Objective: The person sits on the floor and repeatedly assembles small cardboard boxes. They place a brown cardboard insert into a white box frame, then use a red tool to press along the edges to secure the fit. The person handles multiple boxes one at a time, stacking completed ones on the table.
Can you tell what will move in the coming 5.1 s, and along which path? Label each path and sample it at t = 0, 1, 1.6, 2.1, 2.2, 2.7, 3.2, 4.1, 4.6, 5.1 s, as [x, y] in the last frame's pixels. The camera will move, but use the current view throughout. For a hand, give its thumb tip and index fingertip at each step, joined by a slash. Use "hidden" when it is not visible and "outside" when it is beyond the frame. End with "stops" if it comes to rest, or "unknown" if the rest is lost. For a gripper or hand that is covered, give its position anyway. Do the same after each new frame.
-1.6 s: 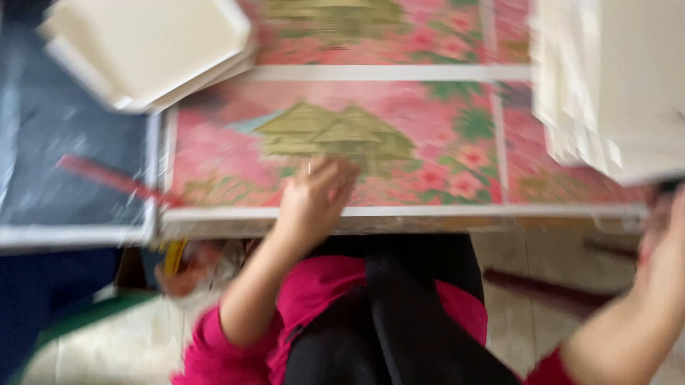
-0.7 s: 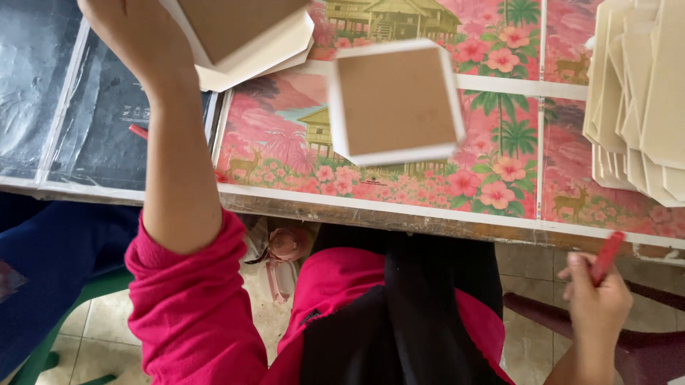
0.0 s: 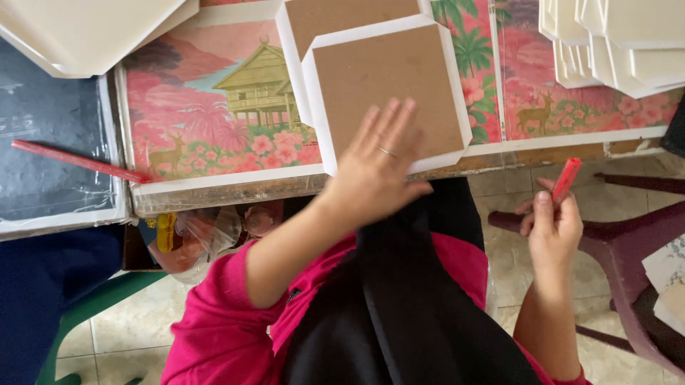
red flat pressing tool: [559, 192] [439, 213] [517, 148] [440, 177] [508, 146] [507, 205] [507, 191] [508, 163] [521, 138] [388, 188]
brown and cream board with white flaps: [385, 98] [448, 120] [439, 91] [440, 92] [439, 93] [434, 99] [468, 141] [442, 88] [442, 89] [440, 82]
left hand: [425, 182]/[419, 129] [508, 171]/[531, 158] [444, 167]/[492, 125] [417, 148]/[445, 109] [416, 120]/[436, 97] [442, 186]/[439, 146] [516, 201]/[522, 181] [476, 149]/[506, 123] [423, 178]/[473, 111] [455, 148]/[466, 107]
right hand: [543, 192]/[538, 182] [423, 213]/[430, 216] [498, 175]/[513, 142] [457, 194]/[461, 162] [490, 176]/[496, 141] [504, 218]/[498, 205] [500, 188]/[530, 174] [520, 182]/[535, 157] [508, 164]/[517, 138] [401, 210]/[398, 182]

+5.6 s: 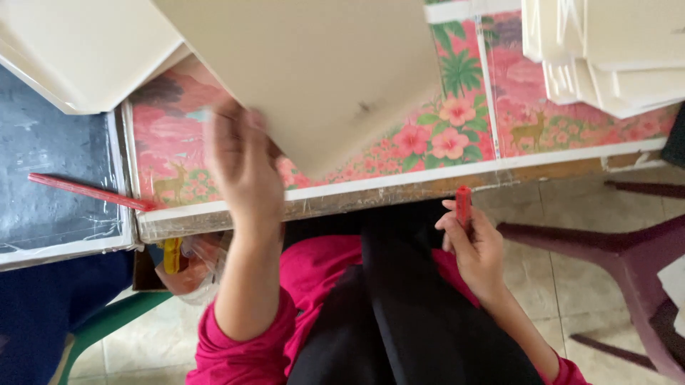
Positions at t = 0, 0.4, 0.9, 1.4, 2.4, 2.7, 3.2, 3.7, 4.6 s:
red flat pressing tool: [463, 211] [579, 179] [666, 168] [597, 190] [539, 206] [425, 268] [471, 177] [485, 155] [484, 233]
brown and cream board with white flaps: [328, 80] [328, 80] [363, 103] [266, 59] [423, 172] [418, 131] [410, 98] [408, 98] [418, 125]
brown and cream board with white flaps: [310, 59] [475, 85] [633, 83] stops
left hand: [253, 121]/[252, 101] [395, 167]/[394, 150] [383, 208]/[364, 142] [225, 126]/[222, 116] [485, 205]/[510, 187] [498, 165]/[498, 122] [440, 154]/[479, 132] [400, 185]/[439, 120] [444, 171]/[446, 151]
right hand: [448, 220]/[445, 203] [522, 177]/[559, 160] [642, 158]/[633, 158] [585, 194]/[598, 186] [491, 202]/[546, 187] [407, 258]/[414, 238] [476, 187]/[481, 166] [472, 171]/[479, 146] [483, 228]/[468, 223]

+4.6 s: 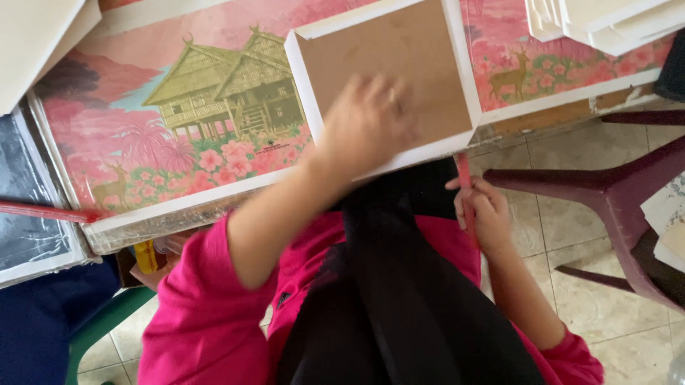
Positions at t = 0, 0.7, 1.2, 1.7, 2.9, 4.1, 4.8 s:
red flat pressing tool: [467, 195] [476, 192] [547, 121] [481, 120] [478, 140] [611, 149] [609, 192]
brown and cream board with white flaps: [382, 86] [420, 110] [402, 66] [405, 67] [302, 81] [616, 20] [616, 20]
brown and cream board with white flaps: [30, 34] [30, 34] [30, 34] [30, 34] [30, 34] [30, 34] outside
left hand: [417, 136]/[417, 113] [478, 138]/[508, 104] [451, 131]/[479, 103] [390, 164]/[432, 94] [230, 130]/[219, 109] [132, 130]/[147, 121] outside
right hand: [465, 191]/[450, 186] [431, 192]/[458, 170] [540, 141]/[556, 109] [472, 142]/[479, 117] [460, 144]/[450, 132] [602, 140]/[609, 143] [639, 132]/[626, 130]

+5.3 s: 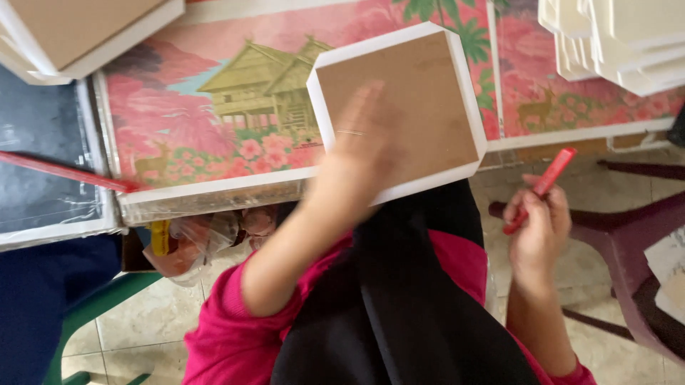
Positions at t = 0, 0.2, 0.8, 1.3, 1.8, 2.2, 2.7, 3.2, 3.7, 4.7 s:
red flat pressing tool: [541, 189] [540, 201] [473, 204] [508, 161] [502, 141] [461, 148] [471, 208] [447, 235] [420, 267] [419, 165]
brown and cream board with white flaps: [396, 115] [415, 128] [429, 134] [417, 94] [416, 98] [421, 95] [404, 92] [439, 152] [433, 117] [425, 77]
left hand: [393, 152]/[377, 99] [456, 175]/[460, 148] [500, 175]/[523, 159] [433, 171]/[477, 125] [392, 187]/[434, 111] [398, 137]/[422, 102] [411, 164]/[390, 128] [501, 192]/[530, 173] [520, 148]/[518, 109] [402, 159]/[446, 100]
right hand: [528, 198]/[528, 181] [524, 206]/[524, 189] [450, 205]/[478, 189] [503, 182]/[518, 156] [497, 176]/[495, 138] [461, 172]/[464, 139] [470, 226]/[461, 217] [494, 195]/[482, 179] [394, 258]/[400, 246] [443, 183]/[441, 152]

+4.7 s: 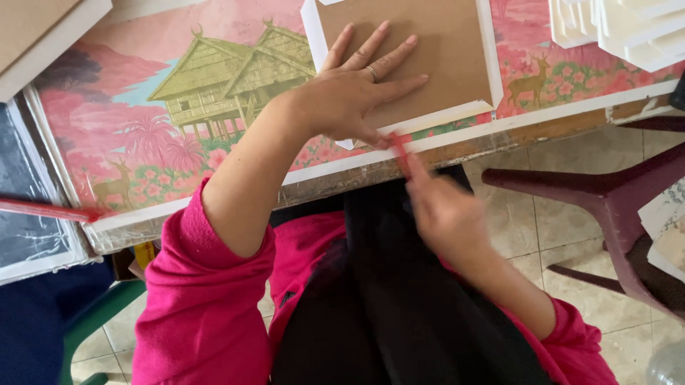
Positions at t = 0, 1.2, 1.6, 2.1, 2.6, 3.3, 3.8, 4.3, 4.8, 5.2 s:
red flat pressing tool: [402, 157] [478, 62] [510, 58] [510, 58] [510, 58] [429, 113] [375, 38] [488, 103] [522, 141] outside
brown and cream board with white flaps: [402, 51] [319, 129] [314, 129] [311, 127] [310, 122] [290, 116] [296, 116] [288, 134] [278, 99] [631, 30]
left hand: [384, 150]/[428, 79] [375, 136]/[394, 99] [383, 131]/[403, 100] [393, 126]/[406, 98] [390, 122]/[402, 119] [331, 77]/[344, 63] [307, 69]/[295, 1] [347, 213]/[351, 158] [213, 175]/[202, 158] [269, 155]/[281, 143]
right hand: [430, 172]/[426, 141] [472, 109]/[479, 84] [419, 127]/[417, 129] [411, 131]/[417, 121] [471, 86]/[467, 80] [399, 130]/[401, 113] [341, 60]/[345, 49] [490, 108]/[488, 95] [506, 136]/[504, 138] [634, 149]/[673, 107]

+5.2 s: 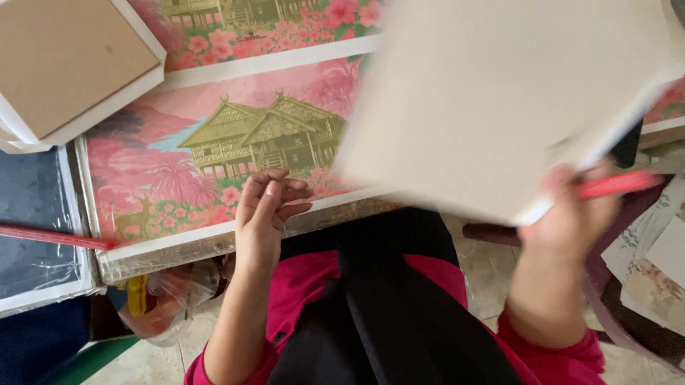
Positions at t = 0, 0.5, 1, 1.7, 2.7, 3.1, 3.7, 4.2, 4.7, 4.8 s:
red flat pressing tool: [610, 186] [498, 167] [478, 168] [466, 218] [387, 246] [498, 196] [444, 181] [394, 196] [315, 240] [346, 261]
brown and cream board with white flaps: [508, 91] [498, 22] [498, 22] [498, 22] hidden hidden hidden hidden hidden hidden
brown and cream board with white flaps: [70, 62] [70, 62] [23, 84] [135, 77] [389, 150] [374, 143] [372, 116] [334, 121] [347, 127] [344, 124]
left hand: [276, 187]/[286, 178] [302, 195]/[308, 190] [134, 121]/[145, 84] [32, 41]/[18, 66] [447, 188]/[464, 160] [439, 188]/[449, 164] [394, 191]/[414, 145] [347, 210]/[371, 139] [348, 121]/[341, 90] [343, 135]/[323, 103]
right hand: [546, 173]/[566, 145] [479, 146]/[474, 148] [461, 156]/[460, 150] [458, 209]/[452, 184] [379, 244]/[395, 218] [494, 198]/[514, 174] [437, 191]/[438, 168] [404, 202]/[399, 177] [333, 253]/[322, 231] [356, 269]/[341, 248]

